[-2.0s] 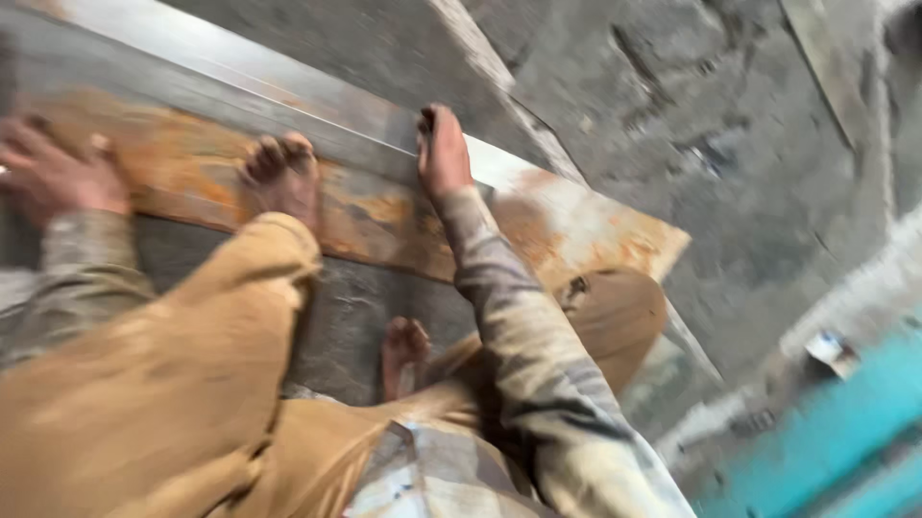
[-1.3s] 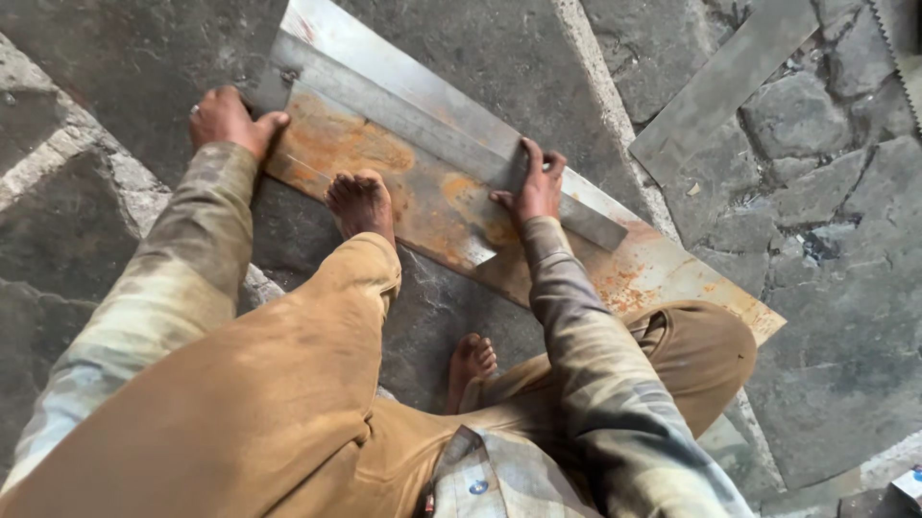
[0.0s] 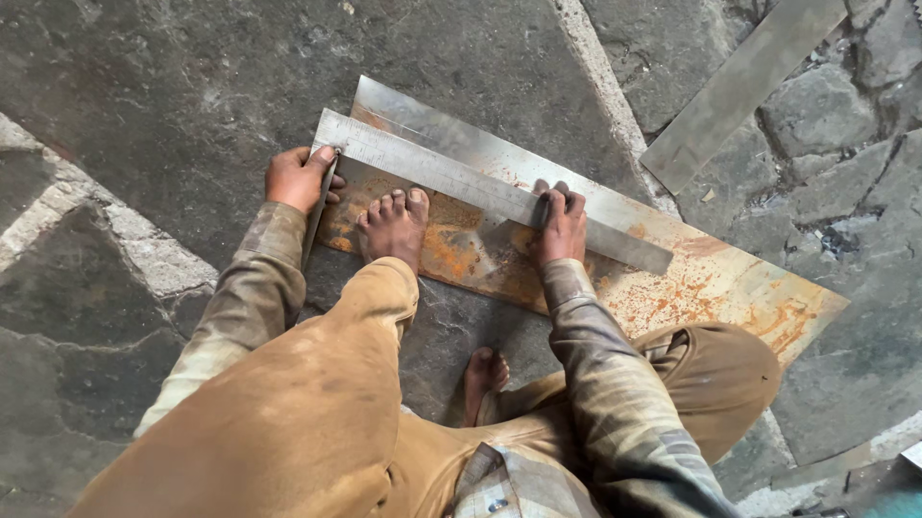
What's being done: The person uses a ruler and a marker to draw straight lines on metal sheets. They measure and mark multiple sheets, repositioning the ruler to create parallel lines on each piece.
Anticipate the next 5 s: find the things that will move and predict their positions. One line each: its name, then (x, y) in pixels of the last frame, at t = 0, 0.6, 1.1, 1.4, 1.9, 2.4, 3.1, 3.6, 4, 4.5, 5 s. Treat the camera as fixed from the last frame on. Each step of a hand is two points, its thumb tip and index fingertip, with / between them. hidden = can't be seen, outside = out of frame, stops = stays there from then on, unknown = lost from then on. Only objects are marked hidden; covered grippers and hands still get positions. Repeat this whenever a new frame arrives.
L-shaped steel square ruler: (487, 191) (493, 199) (497, 198) (486, 193) (442, 176) (541, 90) (781, 184) (694, 155) (526, 212) (514, 228) (512, 214)
rusty tapered metal sheet: (526, 237) (526, 237) (526, 237) (526, 237) (526, 237) (526, 237) (567, 277) (525, 177) (556, 162) stops
left hand: (328, 148)/(334, 161) (337, 155)/(343, 168) (331, 150)/(336, 163) (325, 145)/(329, 158) (327, 147)/(331, 162) (360, 122)/(335, 130) (408, 215)/(386, 215) (205, 228)/(203, 224) (404, 184)/(414, 156) (436, 112)/(459, 83) (450, 116)/(473, 83)
right hand: (534, 238)/(548, 194) (545, 242)/(560, 193) (373, 129)/(373, 115) (367, 119)/(369, 107) (425, 37)/(422, 45) (631, 214)/(632, 186) (748, 241)/(803, 209) (699, 250)/(727, 221) (534, 284)/(566, 253) (512, 278)/(549, 250) (512, 277)/(548, 248)

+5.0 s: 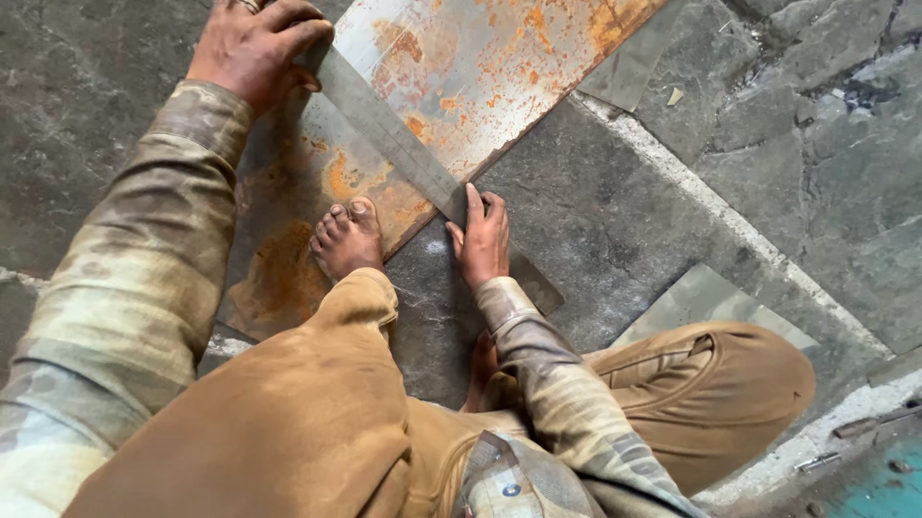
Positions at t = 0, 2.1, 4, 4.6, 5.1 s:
L-shaped steel square ruler: (418, 161) (415, 156) (415, 156) (411, 126) (421, 149)
small dark marker: hidden hidden hidden (402, 53) (484, 200)
left hand: (308, 81)/(311, 37) (280, 56)/(294, 55) (294, 23)/(304, 40) (418, 151)/(334, 48) (423, 146)/(339, 52)
right hand: (450, 224)/(472, 184) (451, 222)/(467, 182) (447, 218)/(465, 181) (424, 69)/(401, 42) (500, 209)/(482, 192)

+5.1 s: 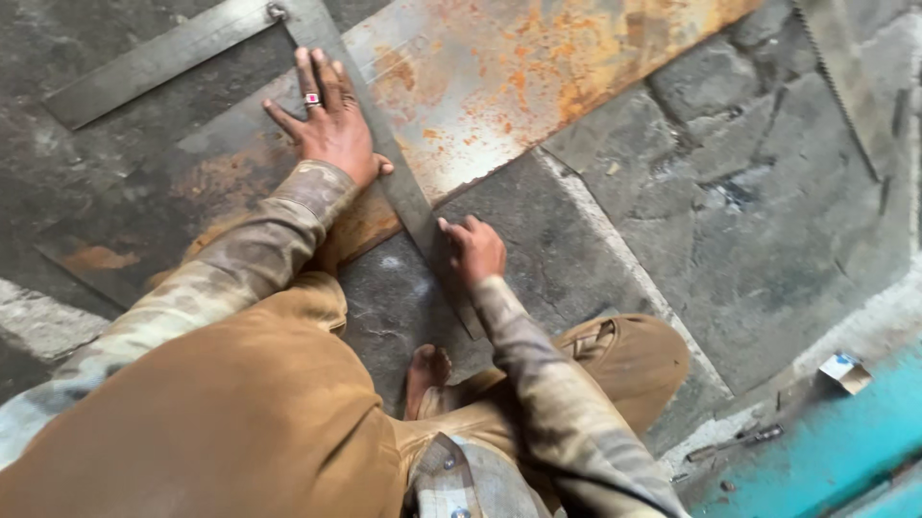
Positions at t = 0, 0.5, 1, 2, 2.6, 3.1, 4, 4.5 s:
L-shaped steel square ruler: (392, 170) (377, 134) (378, 127) (366, 197) (351, 198) (360, 205) (361, 201) (360, 190)
rusty tapered metal sheet: (447, 101) (423, 129) (472, 96) (547, 44) stops
left hand: (394, 168)/(330, 65) (327, 207)/(311, 204) (252, 205)/(257, 216) (279, 147)/(295, 101) (265, 154)/(280, 98) (263, 155)/(241, 112) (290, 215)/(286, 204) (268, 124)/(273, 83)
right hand: (454, 237)/(441, 219) (419, 245)/(442, 209) (423, 235)/(449, 197) (416, 273)/(430, 238) (408, 277)/(423, 240) (400, 269)/(417, 236) (402, 263)/(418, 229) (414, 262)/(421, 225)

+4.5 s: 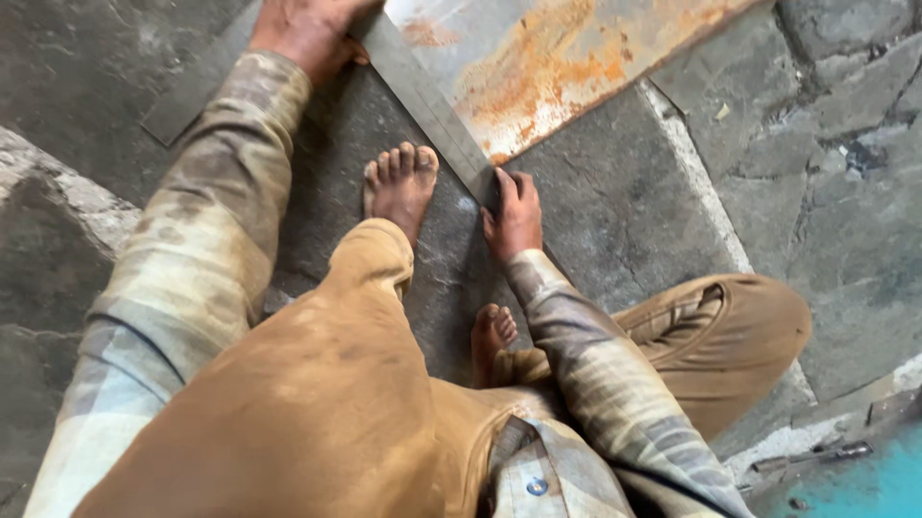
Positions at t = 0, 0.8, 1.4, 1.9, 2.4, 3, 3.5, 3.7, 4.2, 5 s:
L-shaped steel square ruler: (439, 127) (443, 128) (447, 152) (446, 148) (439, 130) (436, 121) (460, 139) (457, 146) (459, 138) (528, 10)
rusty tapered metal sheet: (576, 36) (576, 36) (576, 36) (576, 36) (576, 36) (576, 36) (576, 36) (576, 36) (576, 36) outside
small dark marker: hidden hidden hidden hidden hidden hidden (468, 72) (413, 33) (521, 186) hidden
left hand: (354, 50)/(364, 2) (378, 57)/(396, 24) (410, 171)/(407, 163) (404, 175)/(405, 162) unknown
right hand: (487, 211)/(500, 168) (482, 216)/(497, 173) (478, 216)/(495, 171) (479, 215)/(493, 171) (484, 213)/(494, 171) (486, 213)/(496, 172) (487, 97)/(467, 57) (419, 30)/(414, 19) (528, 204)/(522, 185) (645, 102)/(642, 59)

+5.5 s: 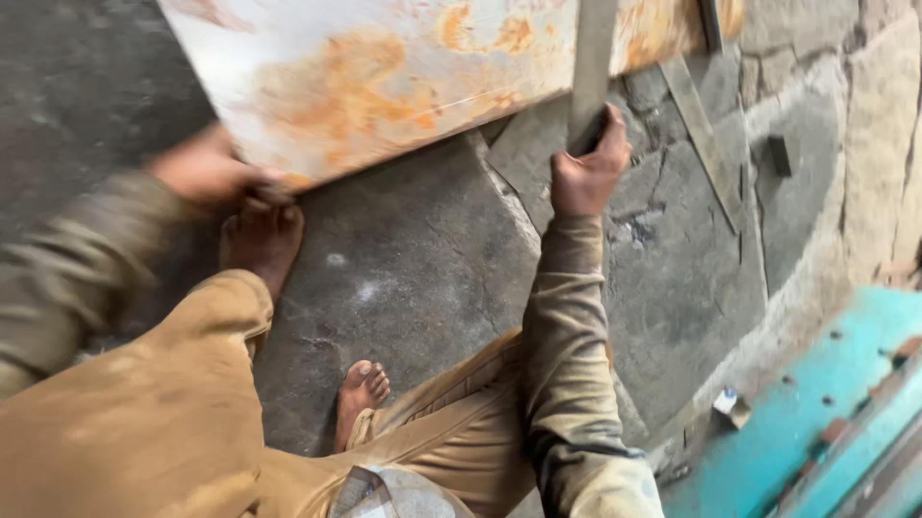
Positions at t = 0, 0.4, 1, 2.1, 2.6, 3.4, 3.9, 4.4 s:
L-shaped steel square ruler: (594, 50) (462, 44) (307, 160) (303, 136) (289, 147) (273, 156) (265, 157) (286, 155)
rusty tapered metal sheet: (483, 36) (318, 68) (252, 65) stops
small dark marker: hidden hidden hidden hidden (338, 135) (219, 131) (221, 134) hidden
left hand: (308, 211)/(308, 208) (67, 138)/(43, 138) (59, 197)/(86, 201) (77, 168)/(103, 178) (66, 182)/(93, 189) stops
right hand: (567, 153)/(601, 107) (507, 160)/(515, 116) (401, 165)/(363, 135) (411, 136)/(387, 109) (339, 122)/(325, 118) (228, 134)/(225, 122) (230, 135)/(226, 123) (248, 51)/(242, 57)

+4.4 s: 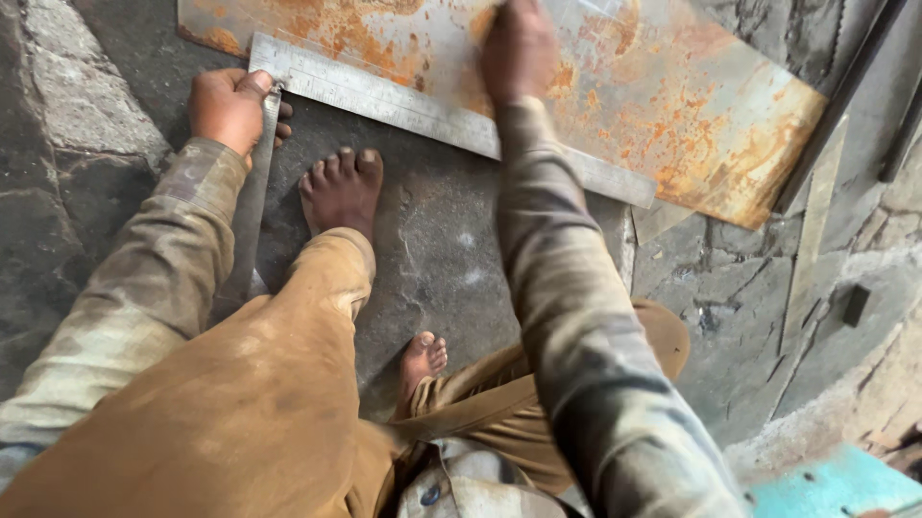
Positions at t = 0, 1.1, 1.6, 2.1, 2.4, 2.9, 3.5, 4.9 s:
small dark marker: hidden hidden (458, 94) (439, 96) (439, 97) (442, 97) (422, 76) hidden
left hand: (263, 71)/(276, 87) (273, 75)/(283, 93) (272, 76)/(281, 95) (269, 79)/(278, 97) (270, 79)/(279, 95) (272, 80)/(281, 97) (276, 83)/(287, 98) (281, 80)/(289, 98)
right hand: (478, 23)/(469, 26) (498, 166)/(509, 120) (461, 102)/(462, 84) (446, 100)/(448, 90) (447, 100)/(449, 92) (450, 100)/(451, 93) (433, 74)/(438, 68) unknown

